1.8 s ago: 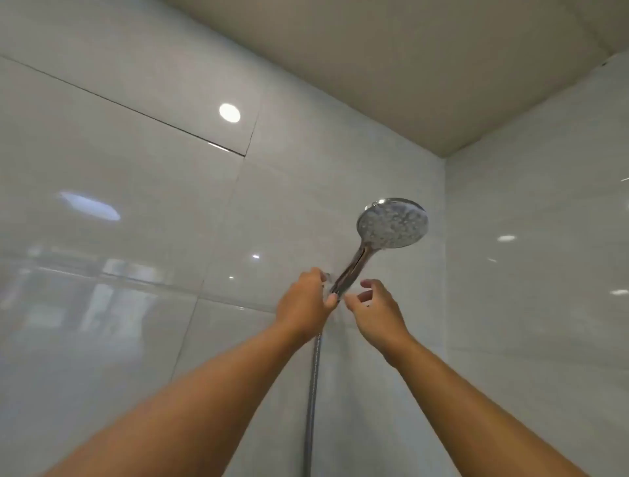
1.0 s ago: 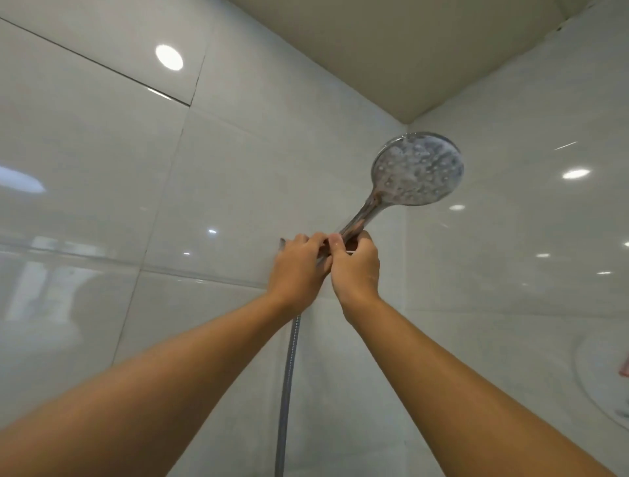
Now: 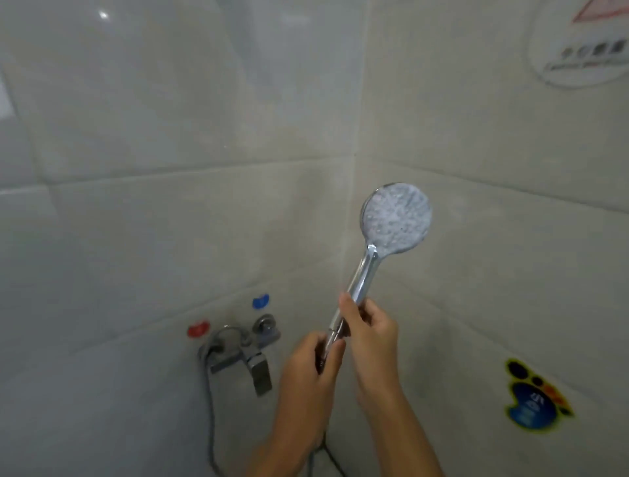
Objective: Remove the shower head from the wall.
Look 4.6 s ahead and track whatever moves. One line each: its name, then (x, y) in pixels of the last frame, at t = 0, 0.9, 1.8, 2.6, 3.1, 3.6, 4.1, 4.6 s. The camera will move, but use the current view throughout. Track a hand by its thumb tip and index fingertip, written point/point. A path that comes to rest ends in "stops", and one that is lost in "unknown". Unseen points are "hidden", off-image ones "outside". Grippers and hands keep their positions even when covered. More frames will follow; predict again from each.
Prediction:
chrome handheld shower head: (376, 249) (378, 371) (391, 378) (388, 380) (387, 382) (390, 381) (388, 375) (385, 376)
flexible metal shower hose: (211, 433) (235, 472) (222, 473) (221, 476) (231, 476) (230, 471) (227, 469) (231, 464)
left hand: (341, 343)/(341, 358) (337, 459)/outside outside/(347, 476) (334, 475)/outside outside outside outside/(343, 474) outside
right hand: (341, 296)/(343, 317) (347, 415)/(343, 422) (357, 412)/(349, 416) (353, 413)/(345, 419) (354, 415)/(344, 421) (356, 413)/(348, 418) (356, 408)/(348, 412) (352, 410)/(344, 413)

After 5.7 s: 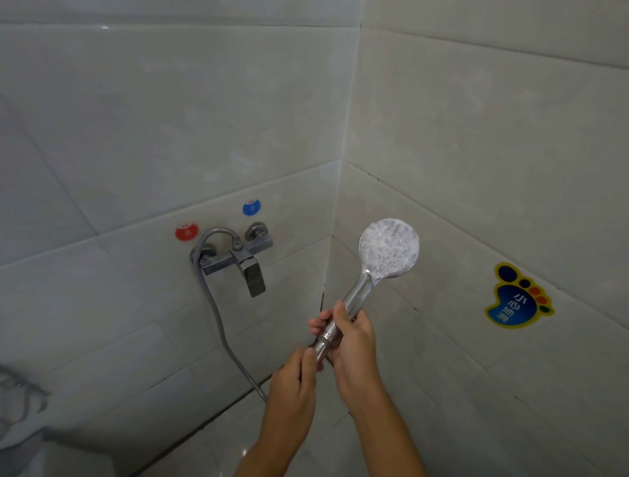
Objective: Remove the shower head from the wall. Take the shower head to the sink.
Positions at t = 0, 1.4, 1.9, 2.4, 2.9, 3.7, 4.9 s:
chrome handheld shower head: (371, 274) (374, 280) (383, 280) (366, 318) (372, 407) outside outside
flexible metal shower hose: (227, 348) (222, 356) (224, 354) (228, 344) (236, 352) (263, 408) (254, 437)
left hand: (313, 353)/(325, 368) (332, 364)/(328, 373) (320, 362)/(327, 382) (316, 389)/(316, 406) (323, 436)/(322, 454) outside outside
right hand: (337, 302)/(330, 308) (341, 308)/(332, 313) (346, 308)/(339, 313) (338, 358)/(342, 345) (356, 436)/(353, 441) outside outside

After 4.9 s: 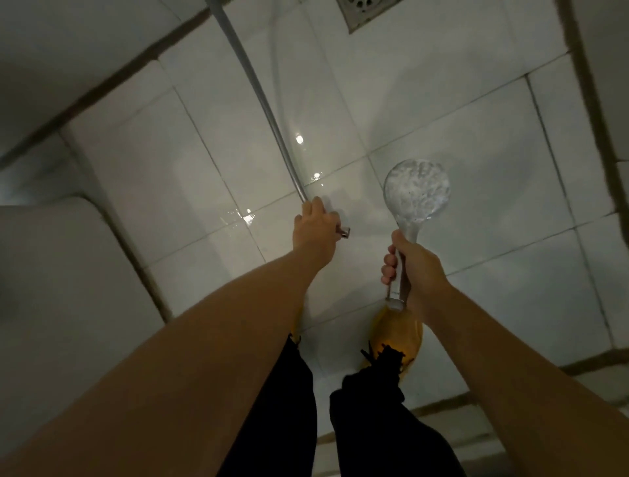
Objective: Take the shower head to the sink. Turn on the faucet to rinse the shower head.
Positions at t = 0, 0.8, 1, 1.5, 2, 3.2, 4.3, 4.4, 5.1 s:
chrome handheld shower head: (411, 219) (436, 239) (483, 249) hidden hidden hidden hidden hidden hidden
left hand: (336, 233)/(333, 221) (331, 281)/(335, 285) (313, 321)/(329, 327) unknown
right hand: (389, 235)/(389, 250) (409, 270)/(404, 280) (428, 313)/(431, 332) unknown

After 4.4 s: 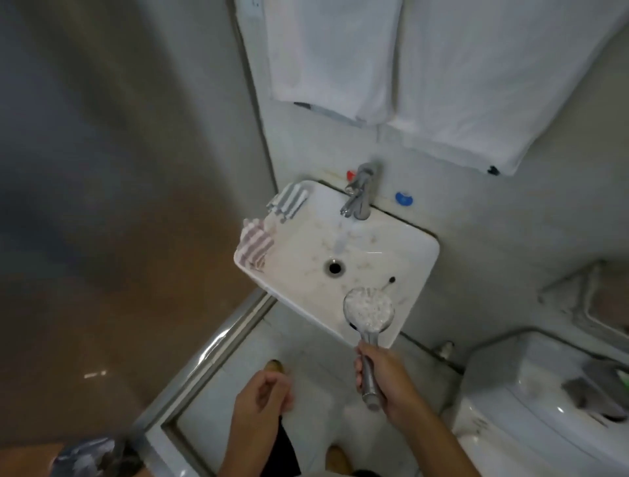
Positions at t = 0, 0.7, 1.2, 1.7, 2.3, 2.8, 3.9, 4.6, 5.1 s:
chrome handheld shower head: (370, 331) (320, 255) (330, 245) (332, 248) (330, 246) stops
left hand: (284, 381)/(288, 391) (301, 198)/(305, 203) (345, 177)/(348, 198) (356, 176)/(360, 198) (358, 175)/(362, 197) (358, 175)/(361, 194) (364, 169)/(365, 191) (367, 175)/(364, 181) (367, 174)/(365, 180)
right hand: (356, 347)/(356, 356) (318, 256)/(305, 264) (327, 251)/(316, 255) (331, 252)/(321, 257) (327, 251)/(317, 255) stops

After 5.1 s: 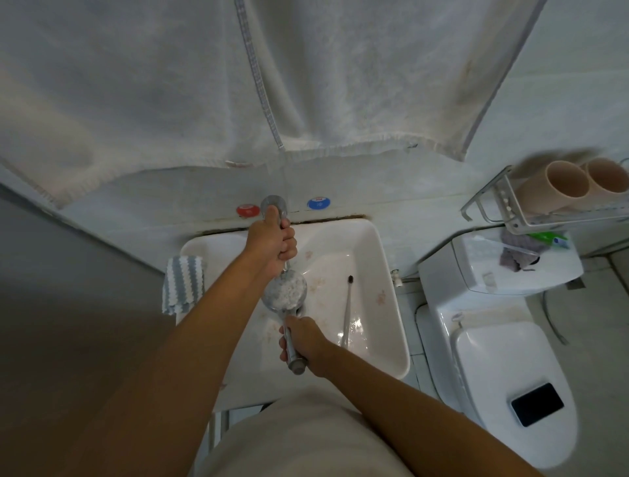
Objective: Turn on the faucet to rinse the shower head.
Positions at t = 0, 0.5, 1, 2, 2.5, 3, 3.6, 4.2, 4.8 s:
chrome handheld shower head: (287, 312) (287, 313) (293, 308) (289, 309) (285, 304) (290, 304) (294, 303) (294, 298) (290, 294)
white toothbrush with dark bristles: (347, 311) (347, 311) (347, 311) (347, 300) (352, 296) (316, 284) (309, 288) (307, 289) (312, 288)
left hand: (277, 211)/(285, 224) (273, 205)/(290, 224) (281, 314)/(291, 333) (288, 320)/(296, 340) (286, 316)/(293, 327) (293, 323)/(289, 334) (292, 322)/(286, 334) (293, 319)/(287, 331) (288, 315)/(283, 327)
right hand: (286, 319)/(283, 331) (287, 319)/(284, 331) (296, 315)/(286, 328) (343, 317)/(348, 321) (357, 309)/(353, 315) (326, 292)/(328, 304) (319, 290)/(319, 303) (317, 291)/(318, 305) (322, 292)/(323, 306)

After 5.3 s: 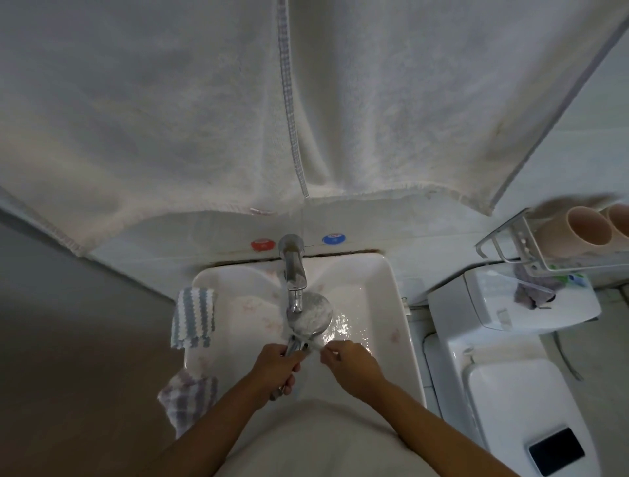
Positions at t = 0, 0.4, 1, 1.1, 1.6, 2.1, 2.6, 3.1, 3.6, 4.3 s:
chrome handheld shower head: (303, 333) (303, 333) (300, 334) (301, 333) (304, 333) (311, 320) (299, 318) (299, 321) (295, 321) (287, 327)
white toothbrush with dark bristles: (319, 345) (326, 337) (322, 342) (328, 331) (320, 342) (327, 332) (328, 340) (333, 327) (326, 340) (331, 332)
left hand: (306, 352)/(298, 368) (307, 350)/(299, 366) (309, 350)/(299, 365) (310, 349)/(300, 365) (309, 347)/(300, 362) (309, 342)/(296, 352) (291, 342)/(282, 353) (290, 347)/(281, 357) (287, 348)/(278, 358) (283, 354)/(274, 369)
right hand: (324, 348)/(329, 362) (333, 338)/(337, 354) (332, 344)/(335, 358) (337, 335)/(341, 350) (329, 344)/(332, 357) (336, 333)/(339, 348) (341, 344)/(343, 359) (342, 331)/(345, 348) (337, 343)/(343, 361) (345, 338)/(345, 350)

